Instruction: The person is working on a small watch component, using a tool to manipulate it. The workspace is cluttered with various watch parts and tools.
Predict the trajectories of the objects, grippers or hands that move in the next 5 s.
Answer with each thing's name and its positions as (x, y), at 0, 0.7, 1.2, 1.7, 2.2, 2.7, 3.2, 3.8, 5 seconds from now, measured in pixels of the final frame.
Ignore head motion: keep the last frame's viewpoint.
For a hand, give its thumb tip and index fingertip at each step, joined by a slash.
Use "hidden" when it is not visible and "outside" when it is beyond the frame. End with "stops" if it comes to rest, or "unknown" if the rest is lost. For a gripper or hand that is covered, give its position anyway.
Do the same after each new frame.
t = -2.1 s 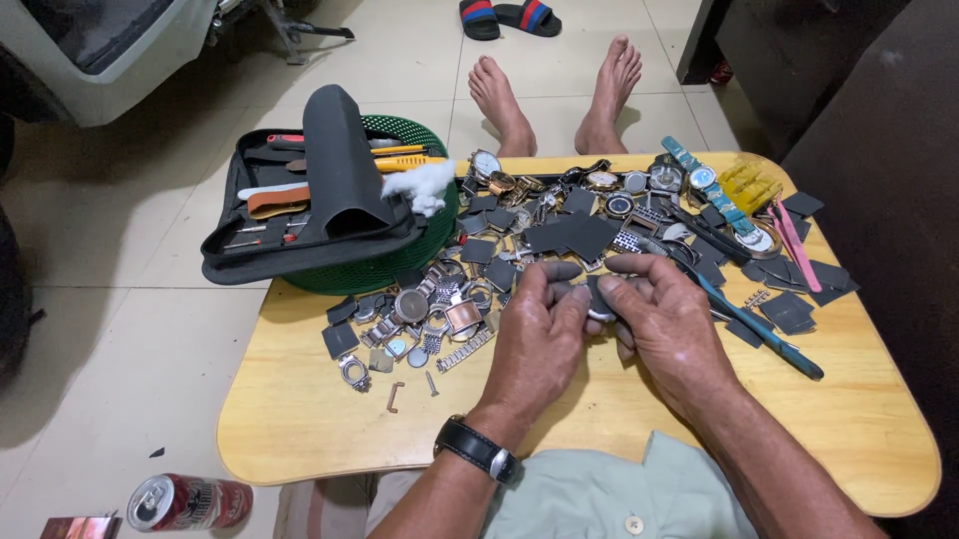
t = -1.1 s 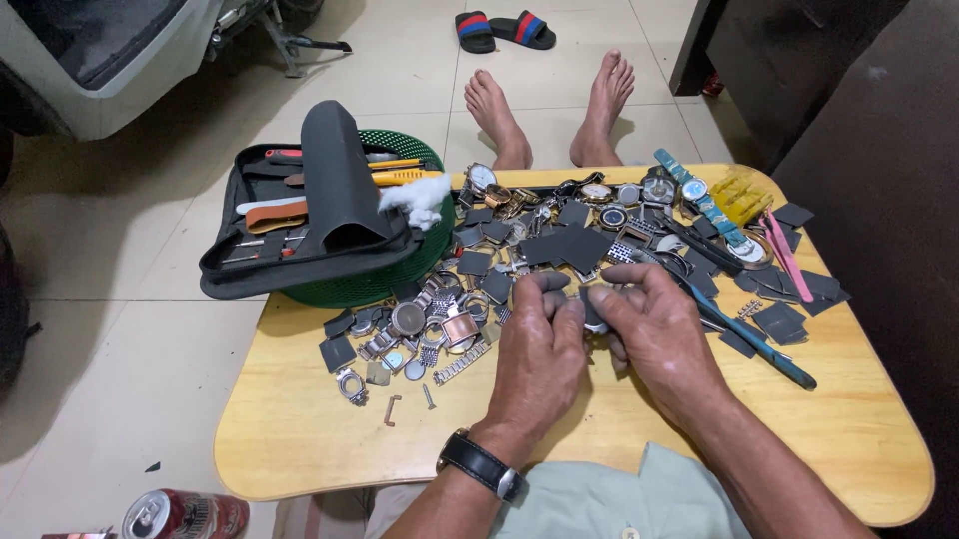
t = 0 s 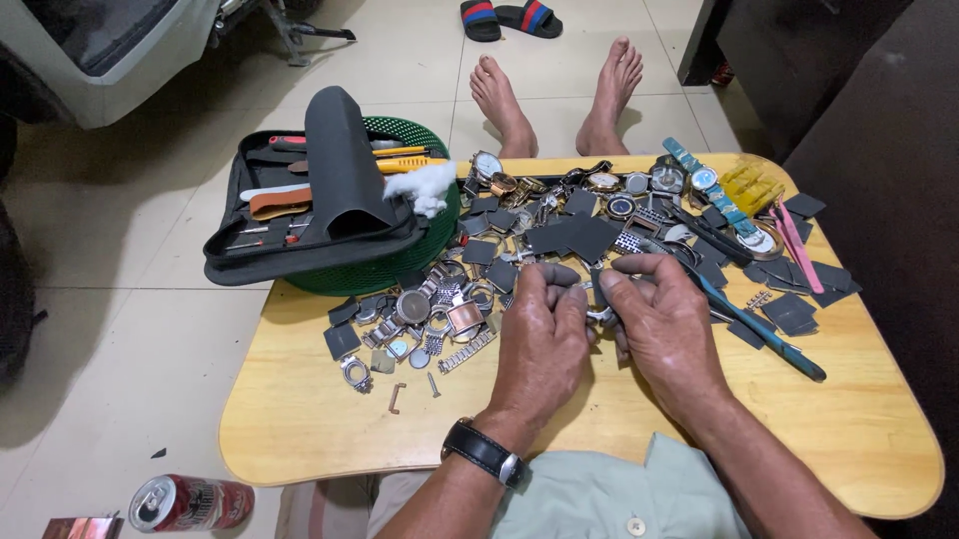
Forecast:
small dark gray sandpaper piece: (599, 287) (591, 306) (599, 300) (593, 302) (594, 299) (595, 296) (602, 287) (597, 289) (591, 294)
left hand: (573, 290)/(576, 276) (562, 290)/(564, 274) (569, 279)/(573, 274) (565, 290)/(565, 264) (559, 281)/(560, 260) (566, 292)/(575, 274) (578, 296)/(587, 288) (572, 292)/(580, 285) (568, 285)/(572, 272)
right hand: (609, 278)/(618, 266) (592, 294)/(602, 273) (602, 289)/(605, 268) (587, 290)/(597, 270) (591, 286)/(599, 265) (602, 286)/(613, 263) (612, 275)/(623, 262) (606, 281)/(613, 268) (602, 283)/(611, 265)

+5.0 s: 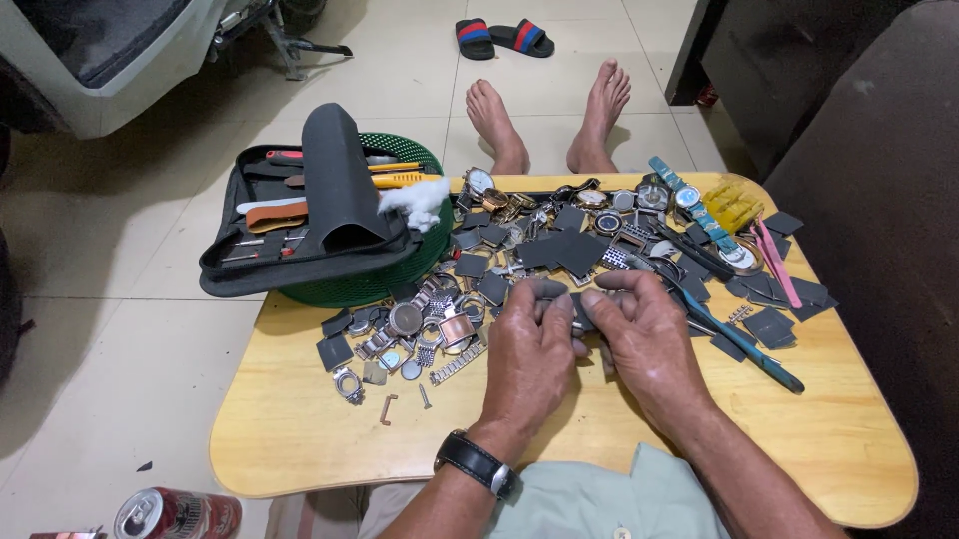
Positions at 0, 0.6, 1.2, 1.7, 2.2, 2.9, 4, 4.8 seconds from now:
small dark gray sandpaper piece: (583, 308) (587, 300) (599, 295) (589, 315) (597, 298) (592, 299) (582, 308) (590, 300)
left hand: (560, 300)/(565, 287) (570, 305)/(554, 277) (579, 318)/(584, 305) (561, 307)/(568, 302) (570, 313)/(585, 314) (568, 309)/(575, 299) (553, 302)/(558, 292) (572, 306)/(579, 301)
right hand: (593, 297)/(602, 280) (600, 291)/(610, 278) (611, 287)/(616, 278) (596, 304)/(602, 287) (607, 289)/(616, 273) (601, 292)/(603, 274) (589, 303)/(601, 282) (599, 294)/(610, 274)

